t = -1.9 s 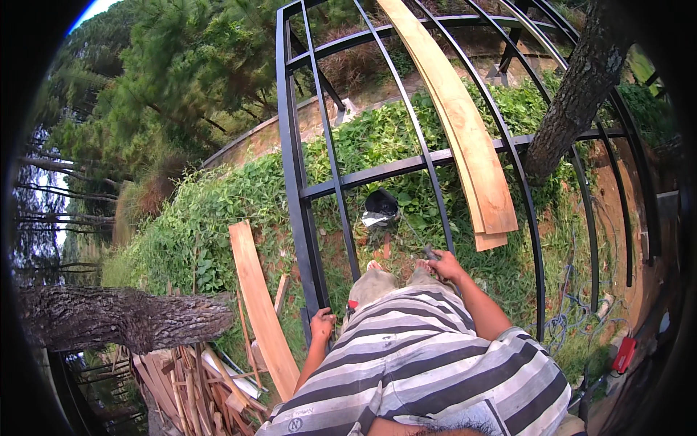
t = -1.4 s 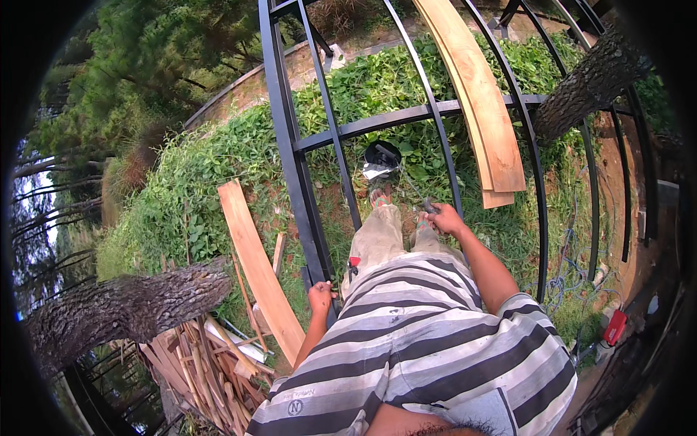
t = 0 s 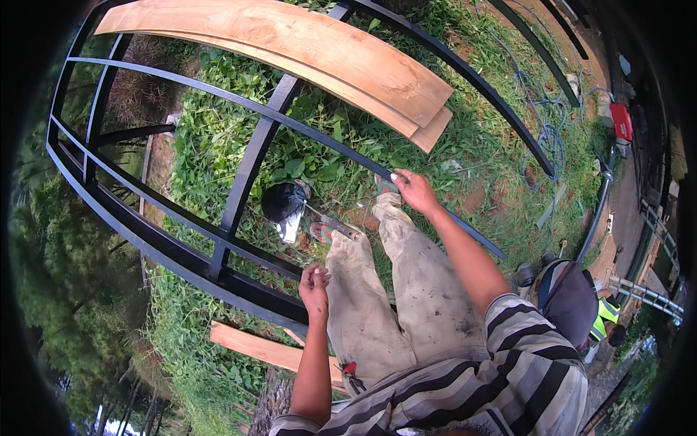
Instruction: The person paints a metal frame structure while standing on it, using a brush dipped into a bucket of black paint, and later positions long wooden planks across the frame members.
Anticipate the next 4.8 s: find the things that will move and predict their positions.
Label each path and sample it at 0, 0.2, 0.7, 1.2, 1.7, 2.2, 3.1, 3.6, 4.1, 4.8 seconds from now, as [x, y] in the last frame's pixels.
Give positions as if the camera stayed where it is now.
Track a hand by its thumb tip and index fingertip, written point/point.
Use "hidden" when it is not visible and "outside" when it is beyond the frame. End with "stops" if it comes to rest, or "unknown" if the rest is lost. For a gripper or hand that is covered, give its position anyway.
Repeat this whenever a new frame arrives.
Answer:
bundle of long wooden planks: [294, 41] [294, 41] [312, 63] [293, 57] [269, 52] [278, 52] [286, 43] [230, 75] [188, 122] [180, 149]
left hand: [317, 269]/[318, 263] [349, 160]/[343, 158] [375, 94]/[355, 113] [382, 105]/[372, 112] [367, 112]/[366, 124] [367, 118]/[364, 132] [368, 117]/[370, 127] [331, 165]/[339, 173] [276, 225]/[287, 234] [257, 273]/[270, 281]
right hand: [394, 176]/[399, 170] [434, 107]/[441, 102] [405, 82]/[413, 73] [404, 92]/[416, 83] [404, 95]/[415, 87] [403, 99]/[412, 97] [404, 85]/[415, 90] [383, 135]/[395, 136] [327, 202]/[335, 200] [192, 158]/[203, 157]

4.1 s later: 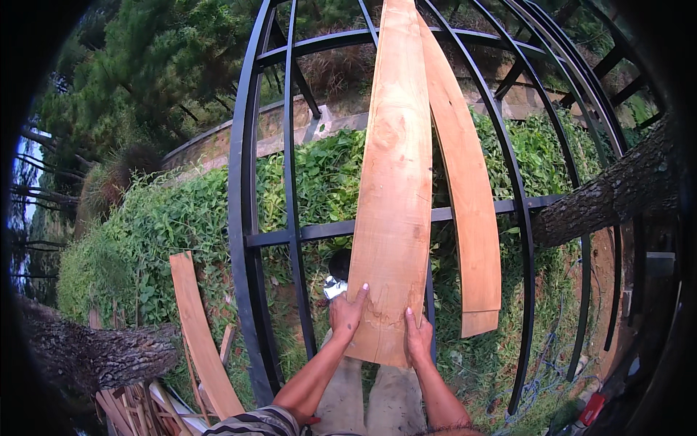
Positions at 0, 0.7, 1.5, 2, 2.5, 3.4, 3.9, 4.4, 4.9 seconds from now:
bundle of long wooden planks: [395, 163] [343, 162] [358, 166] [327, 170] [311, 183] [313, 206] [336, 216] [314, 240] [282, 240]
left hand: [366, 286]/[355, 295] [315, 293]/[306, 305] [344, 318]/[351, 329] [344, 335]/[352, 344] [336, 340]/[345, 349] [321, 335]/[322, 348] [341, 332]/[342, 343] [293, 328]/[296, 336] [272, 328]/[269, 334]
right hand: [409, 310]/[407, 312] [374, 185]/[372, 190] [395, 198]/[403, 191] [368, 212]/[378, 201] [353, 218]/[360, 209] [361, 214]/[363, 218] [420, 284]/[425, 287] [390, 297]/[390, 297] [349, 291]/[346, 292]

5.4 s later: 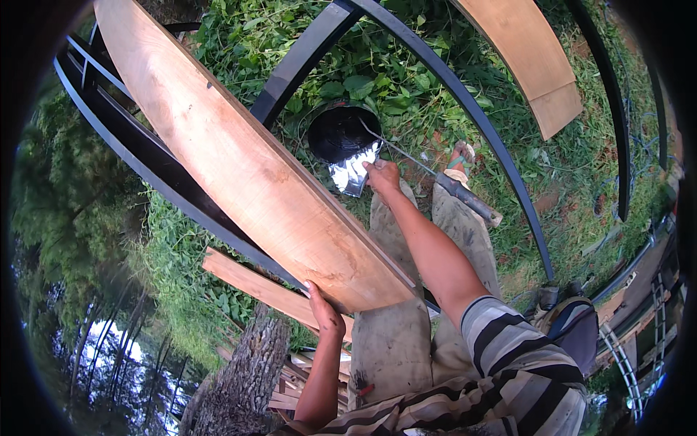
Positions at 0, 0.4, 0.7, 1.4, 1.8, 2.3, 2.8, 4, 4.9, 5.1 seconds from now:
green can of black paint with foil lid: [344, 133] [403, 179] [498, 241] [601, 222] [576, 196] [585, 200] stops
paint roller with gray handle: [446, 183] [518, 241] [589, 316] [621, 311] [586, 286] [589, 289] hidden hidden hidden hidden
bundle of long wooden planks: [229, 158] [221, 158] [204, 156] [260, 87] [247, 81] [259, 71] [234, 39] stops
pair of long wooden planks with a dark knot: [523, 49] [523, 49] [523, 49] [523, 49] [523, 49] [523, 49] outside hidden outside hidden
left hand: [304, 282]/[315, 274] [301, 284]/[312, 273] [292, 288]/[301, 272] [358, 173]/[373, 168] [365, 174]/[367, 179] [420, 204]/[418, 214] [480, 46]/[457, 54] [446, 86]/[460, 97] [445, 98]/[470, 101] [517, 107]/[522, 130]
right hand: [362, 163]/[367, 167] [429, 217]/[441, 229] [514, 287]/[519, 298] [591, 260]/[585, 258] [569, 222]/[564, 221] [581, 230]/[581, 237] [567, 80]/[578, 74] [599, 109]/[599, 140] [586, 114]/[589, 144] [638, 118]/[634, 163]

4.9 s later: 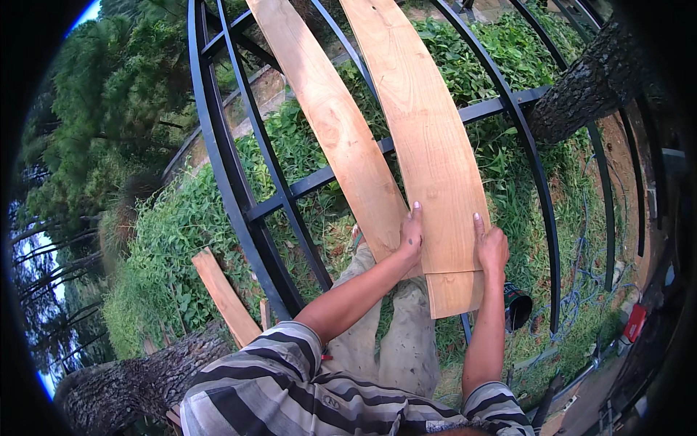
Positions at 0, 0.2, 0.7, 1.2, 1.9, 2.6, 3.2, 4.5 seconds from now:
pair of long wooden planks with a dark knot: [425, 125] [429, 108] [428, 87] [414, 80] [399, 91] [364, 95] [348, 105] [348, 168]
left hand: [417, 201]/[430, 209] [440, 207]/[446, 221] [368, 111]/[378, 120] [386, 52]/[396, 62] [381, 76]/[381, 83] [350, 104]/[351, 109] [324, 99]/[333, 105] [355, 226]/[371, 229]
right hand: [479, 216]/[489, 237] [502, 211]/[513, 242] [523, 211]/[531, 245] [497, 225]/[504, 240] [469, 246]/[465, 264] [477, 268]/[471, 284] [478, 230]/[478, 248] [417, 236]/[430, 237]

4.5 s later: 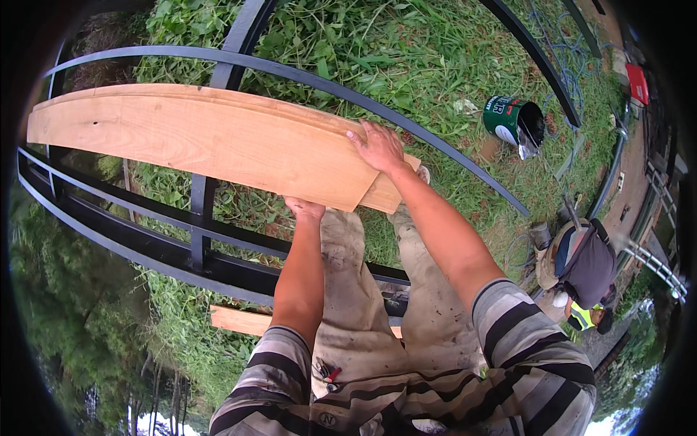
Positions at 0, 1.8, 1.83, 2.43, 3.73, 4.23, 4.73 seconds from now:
green can of black paint with foil lid: [514, 121] [517, 120] [517, 119] [528, 119] [231, 378] [227, 390] [174, 380]
paint roller with gray handle: [566, 203] [596, 217] [597, 217] [595, 263] [337, 397] [326, 413] [282, 426]
pair of long wooden planks with a dark knot: [218, 140] [84, 103] stops
left hand: [279, 183]/[299, 166] [482, 113]/[478, 117] [482, 112]/[478, 115] [473, 109]/[465, 112] [249, 369]/[248, 362] [254, 370]/[255, 364] [210, 374]/[214, 366]
right hand: [346, 134]/[364, 118] [553, 215]/[555, 202] [553, 215]/[555, 201] [522, 275]/[535, 249] [482, 264]/[470, 247] [468, 289]/[458, 259] [228, 349]/[148, 261]

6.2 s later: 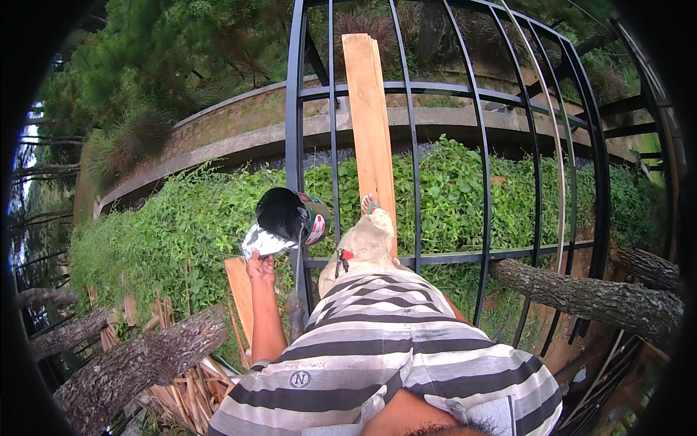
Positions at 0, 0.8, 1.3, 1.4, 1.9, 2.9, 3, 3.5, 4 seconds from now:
green can of black paint with foil lid: [292, 217] [265, 173] [262, 127] [263, 110] [279, 57] [290, 31] [288, 32] [302, 25] [315, 11]
paint roller with gray handle: [295, 303] [289, 256] [274, 199] [269, 183] [256, 118] [277, 72] [282, 72] [305, 56] [328, 40]
left hand: [251, 250]/[257, 249] [232, 210]/[239, 211] [225, 155]/[232, 158] [224, 138]/[232, 142] [237, 70]/[242, 74] [251, 41]/[256, 47] [251, 42]/[257, 48] [266, 29]/[270, 36] [282, 14]/[285, 21]
right hand: [430, 290]/[431, 290] [413, 155]/[419, 161] [412, 119]/[415, 123] [414, 121]/[416, 125] [413, 125]/[416, 131] [427, 60]/[432, 66] [427, 59]/[432, 64] [438, 47]/[441, 54] [458, 42]/[459, 47]

